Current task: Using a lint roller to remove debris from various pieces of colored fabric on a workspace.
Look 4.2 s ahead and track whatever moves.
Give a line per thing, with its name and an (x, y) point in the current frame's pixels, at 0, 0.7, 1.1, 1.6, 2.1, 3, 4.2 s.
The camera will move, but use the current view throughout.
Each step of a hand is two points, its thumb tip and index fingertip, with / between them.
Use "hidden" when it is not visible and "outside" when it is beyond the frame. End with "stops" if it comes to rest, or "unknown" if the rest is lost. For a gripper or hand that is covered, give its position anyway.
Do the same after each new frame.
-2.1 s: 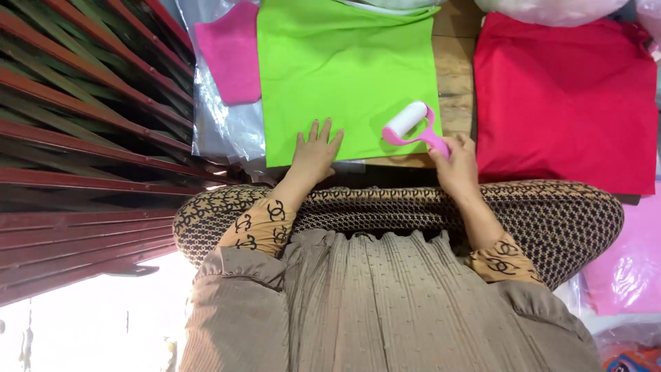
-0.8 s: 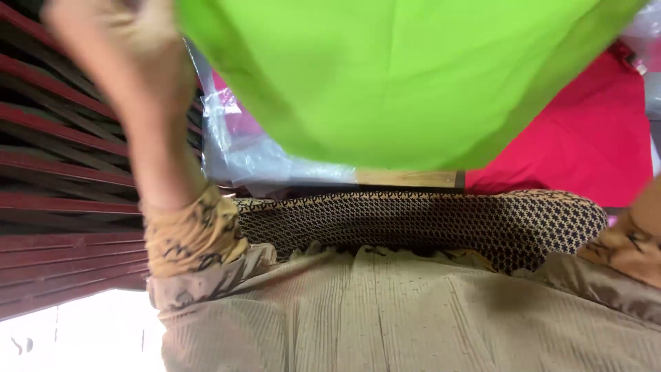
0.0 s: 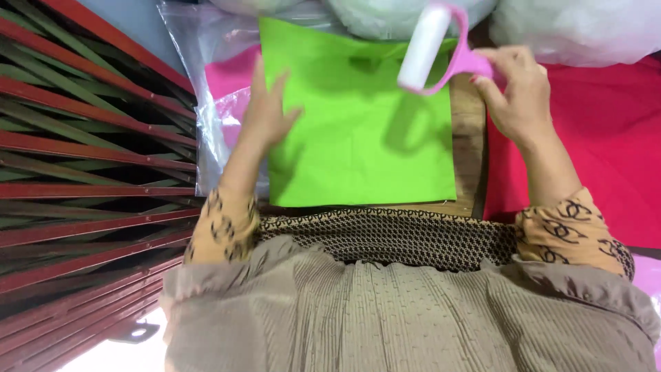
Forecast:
pink lint roller: (449, 57) (461, 122) (378, 159) (362, 182) (376, 182) (466, 162) (448, 108)
left hand: (300, 110)/(282, 68) (323, 190)/(312, 138) (318, 196)/(311, 143) (323, 199)/(311, 144) (321, 202)/(310, 146) (319, 199)/(310, 144) (324, 175)/(308, 120)
right hand: (471, 79)/(472, 53) (472, 130)/(472, 108) (404, 164)/(396, 154) (388, 183)/(379, 174) (406, 187)/(398, 174) (484, 172)/(485, 154) (470, 110)/(464, 95)

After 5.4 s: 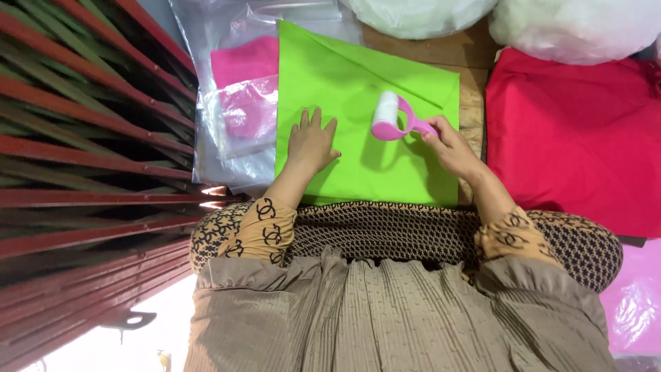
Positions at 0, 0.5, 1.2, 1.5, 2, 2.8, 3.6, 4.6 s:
pink lint roller: (403, 120) (400, 84) (386, 105) (477, 122) (430, 122) (378, 91) (444, 70) (416, 89)
left hand: (336, 155)/(333, 123) (341, 144)/(329, 105) (332, 151)/(326, 104) (331, 151)/(326, 108) (335, 171)/(335, 127) (344, 132)/(335, 81) (354, 123)/(342, 69) (339, 81)/(343, 63)
right hand: (423, 134)/(420, 126) (419, 86)/(420, 79) (415, 110)/(411, 98) (493, 137)/(494, 120) (440, 145)/(446, 136) (401, 98)/(398, 86) (462, 77)/(462, 66) (440, 102)/(435, 94)

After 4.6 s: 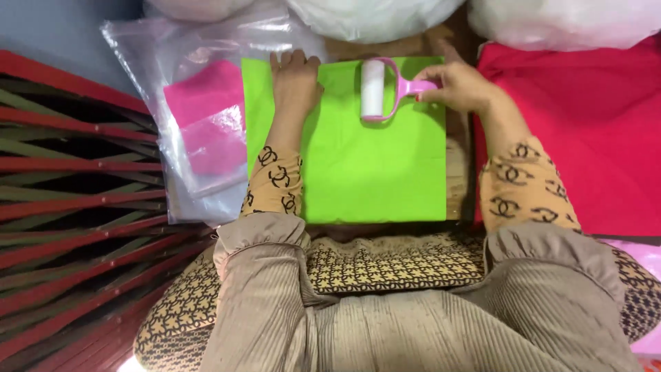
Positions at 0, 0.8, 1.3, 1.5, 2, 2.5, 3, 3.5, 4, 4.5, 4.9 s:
lime green fabric cover: (346, 142) (397, 165) (363, 89) (378, 114) (376, 144) (354, 116) (356, 98) (356, 98) (357, 100) (347, 129) (347, 129)
pink lint roller: (393, 89) (471, 61) (305, 94) (245, 107) (394, 115) (368, 80) (399, 123) (395, 155) (409, 128) (364, 159) (391, 115)
left hand: (311, 85)/(312, 66) (315, 55)/(309, 60) (238, 138)/(229, 129) (278, 159)/(272, 155) (334, 125)/(326, 106) (300, 106)/(283, 76) (325, 197)/(327, 164) (343, 184)/(335, 135) (349, 179)/(344, 174) (314, 189)/(310, 137) (308, 182)/(280, 130)
right hand: (420, 102)/(415, 92) (511, 97)/(507, 65) unknown

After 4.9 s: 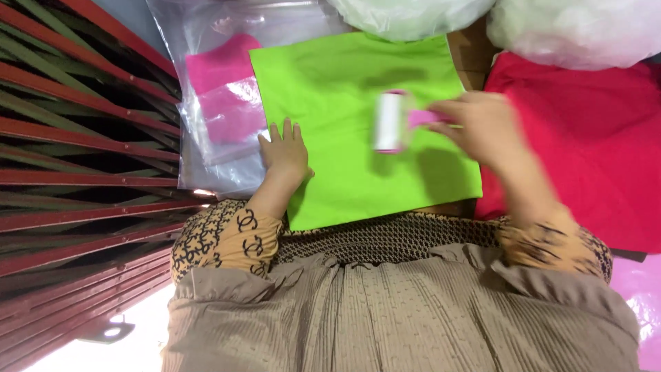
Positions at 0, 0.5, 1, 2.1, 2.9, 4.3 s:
pink lint roller: (405, 121) (479, 111) (423, 84) (404, 156) (441, 163) (390, 94)
left hand: (316, 177)/(296, 125) (323, 168)/(300, 124) (316, 166)/(297, 120) (342, 178)/(322, 120) (340, 192)/(328, 127) (339, 194)/(334, 130)
right hand: (425, 130)/(432, 113) (490, 111)/(494, 94) (439, 84)/(440, 72) (431, 159)/(426, 146) (464, 171)/(464, 153) (408, 97)/(406, 80)

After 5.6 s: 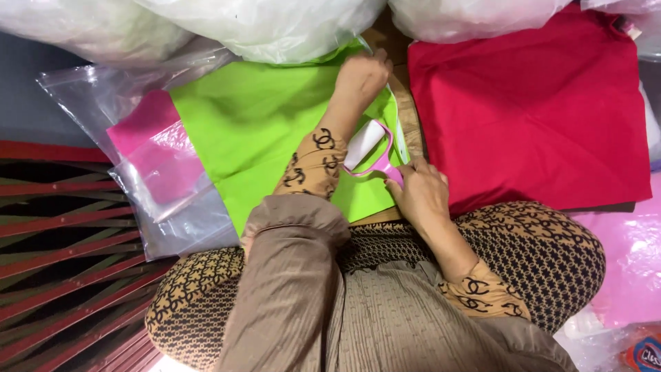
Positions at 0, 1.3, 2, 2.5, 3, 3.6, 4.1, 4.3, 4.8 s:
lime green fabric cover: (294, 134) (282, 145) (253, 165) (253, 165) (253, 165) (253, 165) (249, 157) (252, 147) (228, 187)
pink lint roller: (376, 155) (393, 48) (253, 154) (288, 169) (358, 164) (380, 140) (274, 133) (282, 113) (311, 120)
left hand: (386, 64)/(380, 67) (61, 107)/(54, 46) (263, 228)/(233, 181) (265, 231)/(233, 188) (264, 236)/(236, 193) (278, 219)/(249, 177) (272, 192)/(236, 149) (272, 185)/(238, 140) (255, 221)/(218, 172)
right hand: (388, 184)/(398, 170) (449, 33)/(450, 18) (270, 149)/(267, 134) (312, 165)/(303, 156) (379, 168)/(372, 153) (402, 145)/(405, 124) (294, 127)/(295, 129) (303, 107)/(304, 108) (336, 113)/(326, 103)

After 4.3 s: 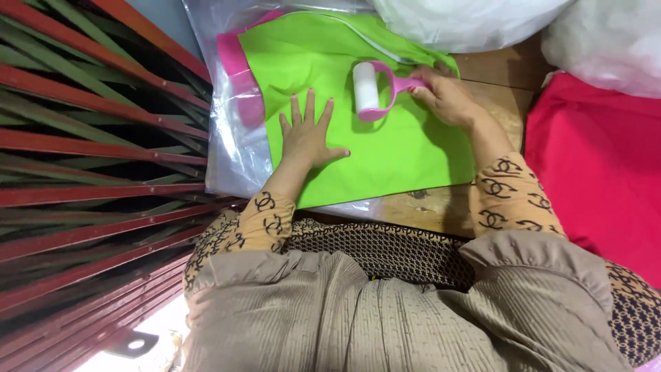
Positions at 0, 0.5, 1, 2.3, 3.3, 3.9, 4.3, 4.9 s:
lime green fabric cover: (364, 112) (361, 140) (361, 140) (361, 140) (361, 140) (361, 140) (385, 150) (406, 162)
pink lint roller: (384, 89) (411, 106) (370, 158) (481, 145) (386, 144) (499, 116) (422, 100) (522, 145)
left hand: (348, 156)/(330, 101) (318, 185)/(298, 125) (323, 201)/(304, 141) (355, 176)/(333, 123) (333, 174)/(310, 120) (305, 117)/(274, 88) (281, 96)/(258, 75) (208, 69)/(224, 19)
right hand: (410, 91)/(406, 93) (440, 108)/(435, 95) (399, 158)/(393, 144) (508, 149)/(506, 136) (409, 155)/(411, 141) (526, 135)/(530, 118) (446, 111)/(442, 101) (559, 160)/(532, 137)

